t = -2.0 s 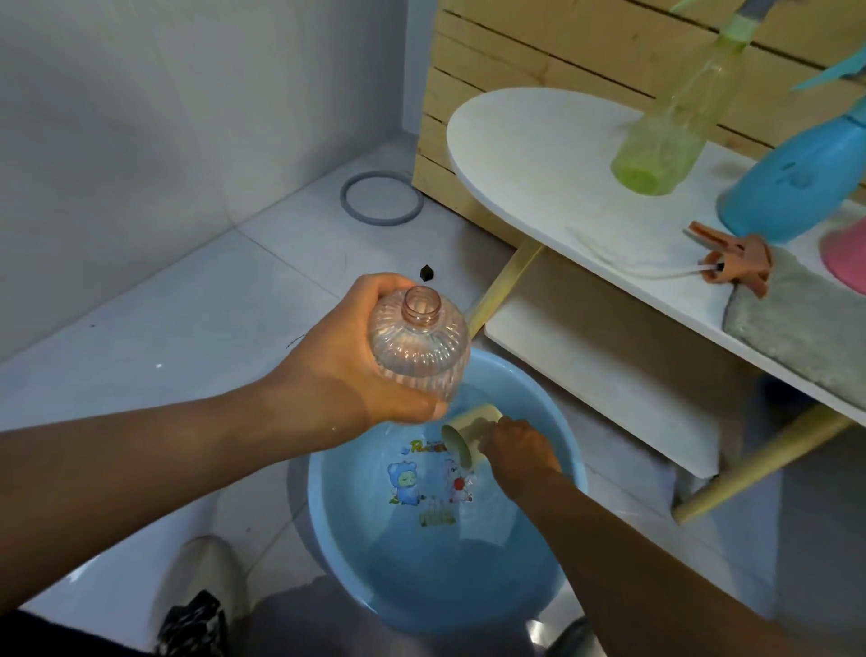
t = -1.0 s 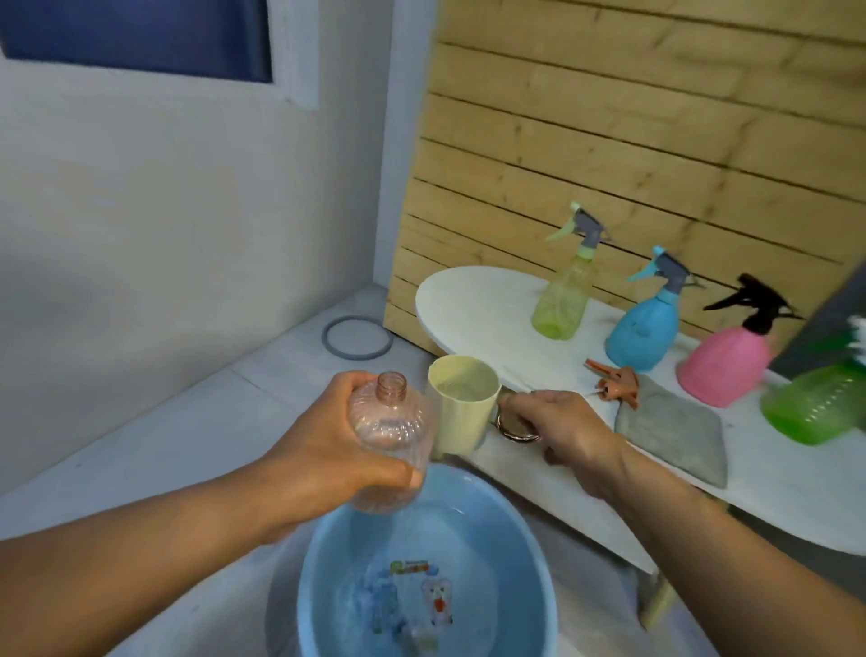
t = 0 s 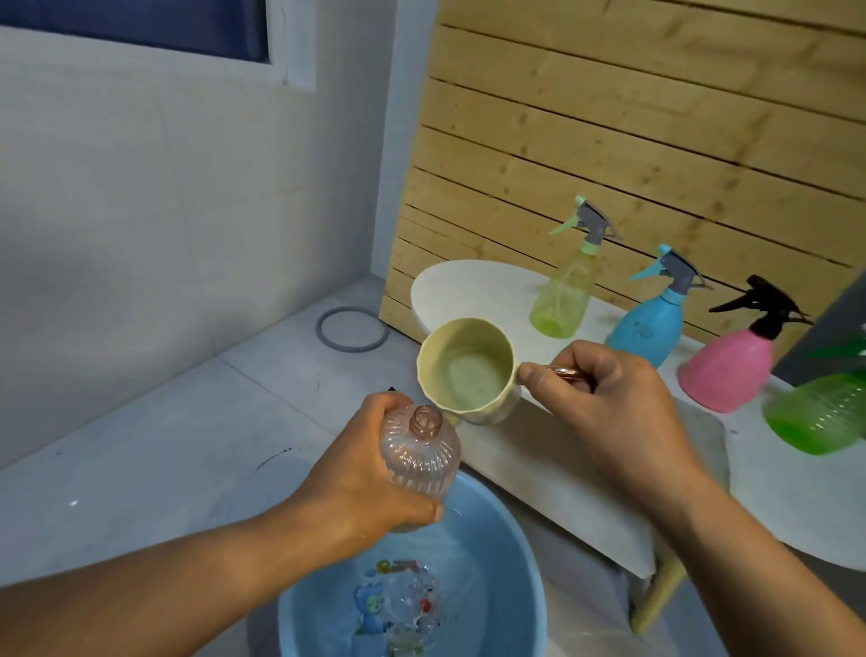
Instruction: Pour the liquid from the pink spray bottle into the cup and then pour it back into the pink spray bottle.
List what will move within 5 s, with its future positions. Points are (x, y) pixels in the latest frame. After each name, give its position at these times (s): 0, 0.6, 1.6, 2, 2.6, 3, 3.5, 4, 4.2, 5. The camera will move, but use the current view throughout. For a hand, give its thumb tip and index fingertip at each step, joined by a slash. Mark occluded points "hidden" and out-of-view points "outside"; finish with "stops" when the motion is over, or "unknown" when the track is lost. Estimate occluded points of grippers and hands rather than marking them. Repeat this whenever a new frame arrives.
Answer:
clear pink ribbed bottle: (421, 454) (411, 459) (406, 461) (408, 461) (407, 462) (406, 458) (390, 435) (391, 433) (389, 430) (401, 446)
cream cup with gold ring handle: (470, 371) (435, 386) (405, 392) (405, 391) (405, 392) (408, 385) (454, 413) (439, 510) (449, 498) (471, 361)
left hand: (438, 520)/(420, 411) (433, 522)/(410, 410) (430, 521)/(406, 407) (432, 524)/(406, 405) (433, 523)/(406, 406) (434, 517)/(405, 404) (421, 483)/(387, 381) (422, 482)/(385, 382) (419, 478)/(381, 381) (429, 502)/(402, 393)
right hand: (523, 365)/(557, 396) (511, 371)/(552, 404) (502, 371)/(541, 404) (500, 371)/(532, 400) (500, 370)/(529, 397) (501, 369)/(537, 402) (505, 392)/(528, 427) (461, 500)/(470, 516) (484, 541)/(481, 534) (528, 363)/(522, 382)

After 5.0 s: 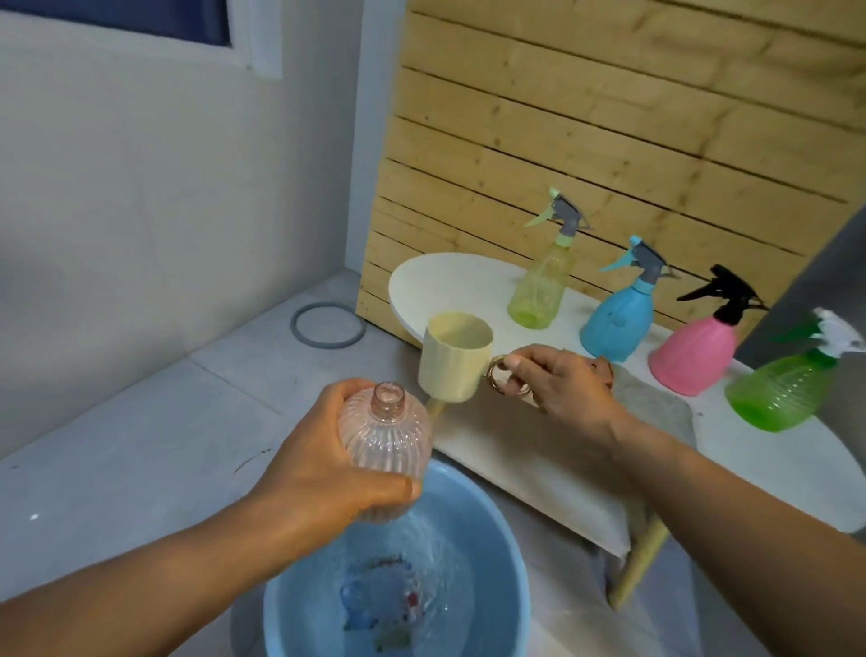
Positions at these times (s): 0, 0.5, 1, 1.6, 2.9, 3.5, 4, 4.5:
clear pink ribbed bottle: (386, 443) (391, 431) (398, 435) (398, 439) (408, 434) (406, 425) stops
salmon spray head with tube: (602, 370) (602, 370) (602, 370) (602, 370) (589, 377) (601, 354) (559, 199) (509, 130)
cream cup with gold ring handle: (455, 356) (451, 299) stops
left hand: (416, 497)/(385, 390) (425, 495)/(387, 376) (439, 497)/(397, 380) (436, 501)/(398, 384) (442, 496)/(408, 386) (437, 485)/(404, 379) (432, 475)/(402, 377) (437, 478)/(401, 371)
right hand: (509, 355)/(503, 373) (493, 303)/(485, 316) (492, 309)/(485, 324) (491, 315)/(485, 332) (567, 349)/(591, 371) (597, 332)/(617, 344) (539, 209)/(576, 183) (502, 143)/(536, 95)

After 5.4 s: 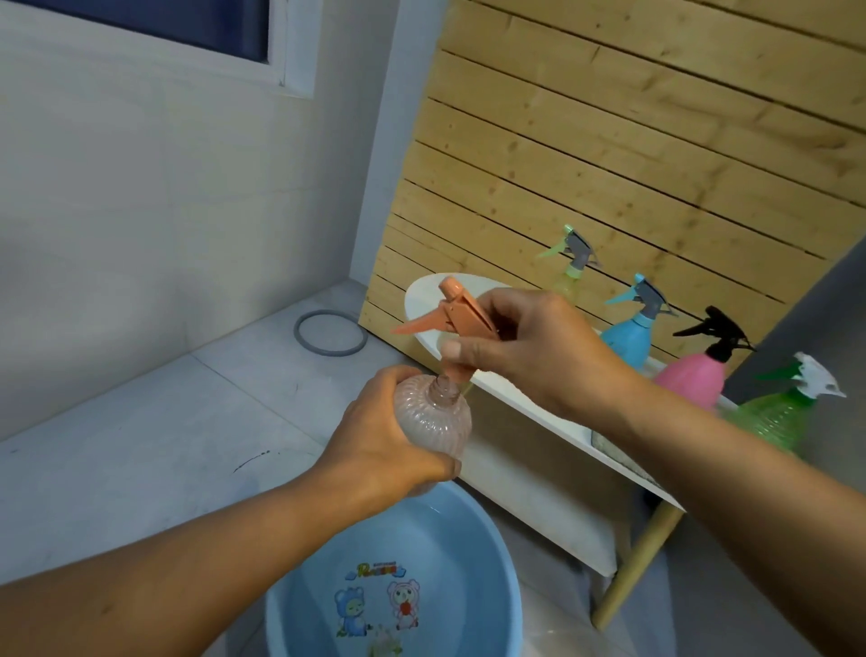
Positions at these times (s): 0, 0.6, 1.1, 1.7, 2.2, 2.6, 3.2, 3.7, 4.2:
clear pink ribbed bottle: (434, 421) (450, 433) (458, 432) (465, 429) (452, 414) (442, 423) (444, 424) (437, 424) (453, 415)
salmon spray head with tube: (459, 317) (466, 361) (488, 351) (518, 357) (491, 345) (499, 352) (504, 358) (498, 361) (499, 343)
left hand: (466, 467)/(433, 377) (485, 480)/(465, 376) (497, 473)/(458, 382) (513, 469)/(483, 392) (510, 452)/(467, 371) (488, 451)/(473, 390) (493, 441)/(485, 404) (482, 441)/(463, 386) (498, 453)/(456, 363)
right hand: (442, 347)/(458, 338) (469, 398)/(462, 363) (457, 389)/(479, 382) (460, 393)/(487, 382) (462, 389)/(467, 363) (440, 392)/(484, 370) (435, 383)/(487, 385) (436, 390)/(480, 376) (452, 374)/(463, 363)

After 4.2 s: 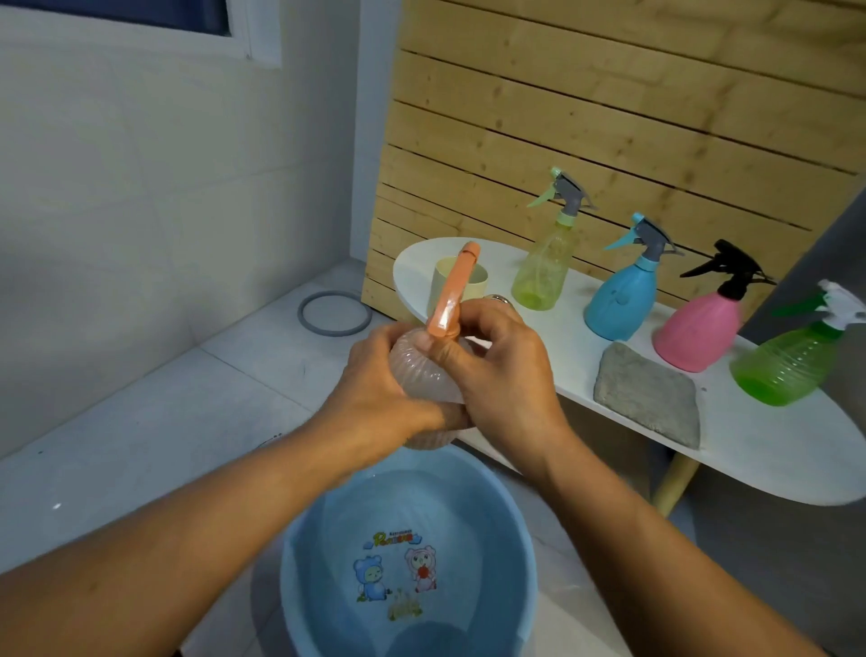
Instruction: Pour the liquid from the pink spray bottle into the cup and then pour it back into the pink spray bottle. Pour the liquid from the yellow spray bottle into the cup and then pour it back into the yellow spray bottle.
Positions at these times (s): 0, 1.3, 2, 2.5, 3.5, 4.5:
clear pink ribbed bottle: (426, 379) (527, 112) (477, 220) (473, 248) stops
salmon spray head with tube: (452, 294) (516, 7) (482, 171) (477, 205) (480, 204) hidden
translucent yellow bottle: (544, 267) (544, 267) (544, 267) (544, 267) (544, 267) (559, 166)
gray and light green spray head: (567, 192) (567, 192) (567, 192) (567, 192) (567, 192) (612, 32)
left hand: (475, 414)/(428, 325) (548, 141)/(519, 101) (484, 239)/(469, 199) (478, 264)/(468, 226) (482, 260)/(475, 230) (564, 195)/(540, 127)
right hand: (418, 336)/(431, 323) outside (493, 160)/(497, 160) (493, 192)/(500, 192) (495, 183)/(506, 174) (587, 65)/(597, 60)

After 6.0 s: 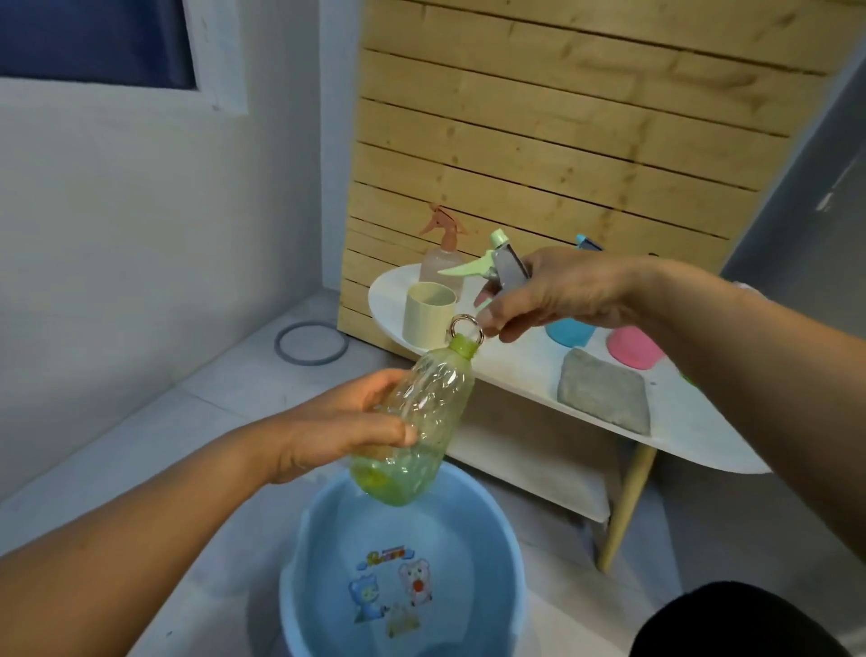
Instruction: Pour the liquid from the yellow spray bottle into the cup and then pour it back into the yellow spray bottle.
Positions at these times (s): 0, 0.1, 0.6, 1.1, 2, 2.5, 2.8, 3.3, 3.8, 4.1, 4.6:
cream cup with gold ring handle: (429, 313) (429, 313) (429, 313) (429, 313) (428, 314) (402, 313) (405, 410) (444, 546) (423, 567) (406, 547) (437, 438)
translucent yellow bottle: (413, 424) (406, 433) (393, 412) (398, 412) (399, 408) (389, 437) (384, 479) (393, 456) (377, 452) (360, 455) (345, 469)
gray and light green spray head: (503, 264) (514, 246) (576, 339) (547, 353) hidden hidden (515, 377) stops
left hand: (413, 441)/(429, 385) (404, 452)/(417, 386) (412, 442)/(392, 373) (418, 443)/(398, 375) (419, 433)/(396, 371) (405, 471)/(390, 402) (399, 517)/(392, 437) (415, 483)/(396, 420) (399, 477)/(381, 414) (377, 480)/(363, 410) (360, 497)/(353, 420)
right hand: (482, 323)/(483, 316) (497, 286)/(504, 291) (569, 330)/(575, 343) (544, 352)/(550, 363) (464, 312)/(464, 332) (443, 306)/(457, 338) (438, 410)/(442, 435) (470, 540)/(466, 530) (437, 561)/(447, 562) (443, 542)/(451, 552) (467, 423)/(484, 445)

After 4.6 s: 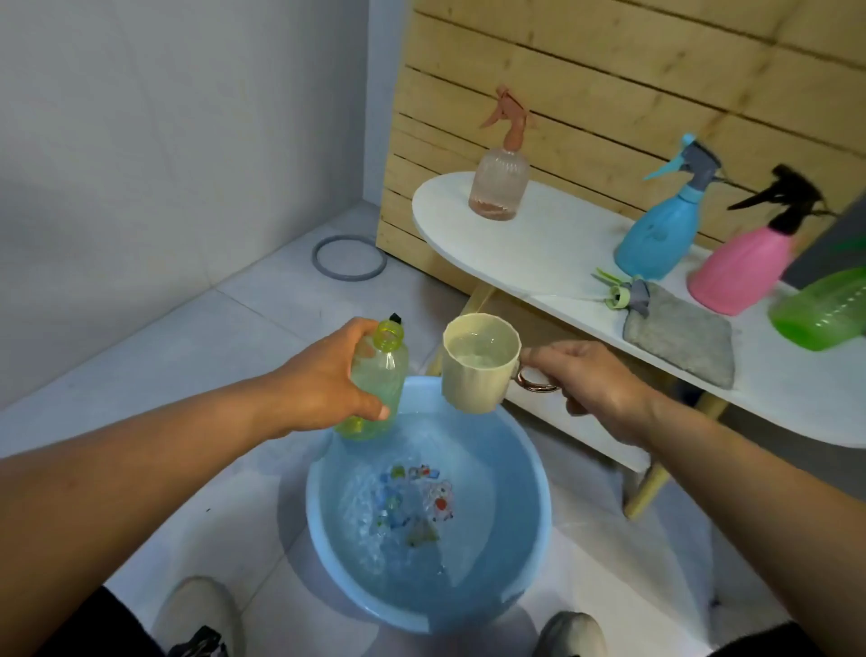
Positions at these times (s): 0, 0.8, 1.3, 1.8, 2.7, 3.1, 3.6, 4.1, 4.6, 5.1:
cream cup with gold ring handle: (479, 362) (497, 316) (491, 320) (480, 317) (466, 314) (468, 312) (468, 309) stops
translucent yellow bottle: (375, 382) (419, 382) (422, 387) (420, 391) (415, 390) (416, 390) stops
left hand: (389, 412)/(387, 331) (434, 416)/(434, 334) (436, 422)/(436, 339) (437, 428)/(435, 347) stops
right hand: (517, 347)/(533, 375) (545, 292)/(572, 328) (543, 298)/(574, 322) (533, 293)/(564, 319) (525, 291)/(564, 318) (526, 290)/(563, 317) (526, 287)/(561, 312) (519, 286)/(557, 310) (518, 284)/(551, 305) (516, 285)/(549, 301)

